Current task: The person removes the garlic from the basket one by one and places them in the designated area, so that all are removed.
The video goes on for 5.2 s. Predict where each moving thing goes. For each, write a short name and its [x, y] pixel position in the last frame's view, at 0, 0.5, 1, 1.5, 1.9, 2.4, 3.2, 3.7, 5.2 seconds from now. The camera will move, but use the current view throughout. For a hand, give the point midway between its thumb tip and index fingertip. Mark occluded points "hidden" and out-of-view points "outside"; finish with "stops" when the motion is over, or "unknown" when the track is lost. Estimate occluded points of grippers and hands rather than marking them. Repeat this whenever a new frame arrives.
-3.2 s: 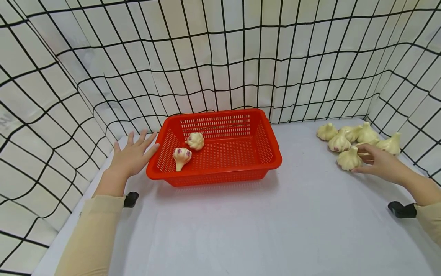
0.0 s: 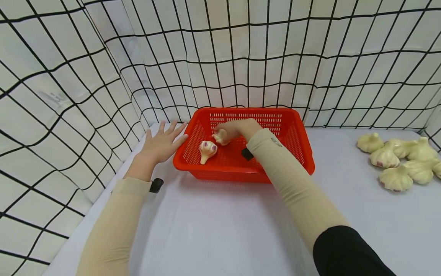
white garlic bulb: [222, 136] [228, 140] [230, 140] [228, 134] [230, 128] [241, 122] [265, 123] [288, 130] [354, 153]
right hand: [210, 137] [214, 139] [217, 139] [216, 134] [219, 130] [231, 125] [258, 126] [280, 131] [347, 155]

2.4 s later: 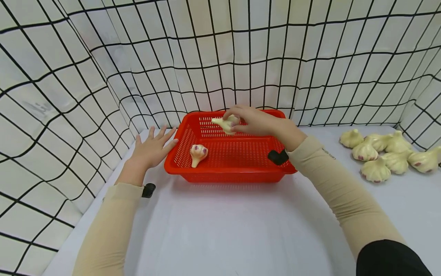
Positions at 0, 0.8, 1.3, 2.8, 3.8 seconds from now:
white garlic bulb: [229, 124] [251, 124] [273, 130] [335, 149] [367, 147]
right hand: [219, 127] [245, 127] [266, 131] [328, 151] [358, 149]

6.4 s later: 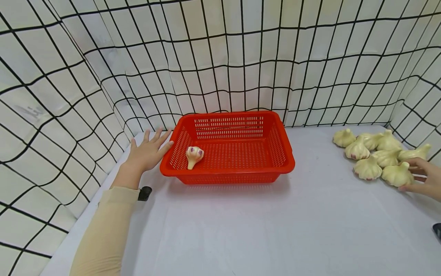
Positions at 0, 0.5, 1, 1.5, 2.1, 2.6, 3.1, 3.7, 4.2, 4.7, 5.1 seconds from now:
garlic bulb with purple marks: [194, 156] [194, 156] [194, 156] [194, 156] [194, 156] [194, 156] [194, 156] [194, 156] [194, 156] [197, 155] [207, 155]
right hand: [386, 178] [382, 174] [390, 153] [360, 134] [295, 125] [242, 131] [221, 128] [198, 146] [185, 153] [187, 155] [196, 155]

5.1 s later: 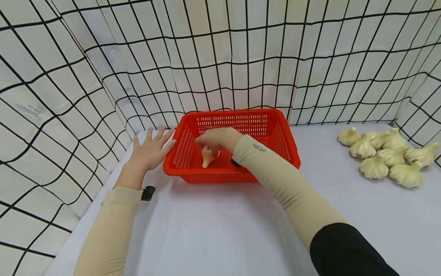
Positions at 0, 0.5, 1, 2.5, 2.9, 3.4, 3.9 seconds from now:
garlic bulb with purple marks: [209, 154] [211, 155] [212, 147] [259, 129] [281, 130] [313, 132] hidden
right hand: [198, 154] [201, 154] [203, 148] [251, 131] [273, 132] [304, 134] unknown

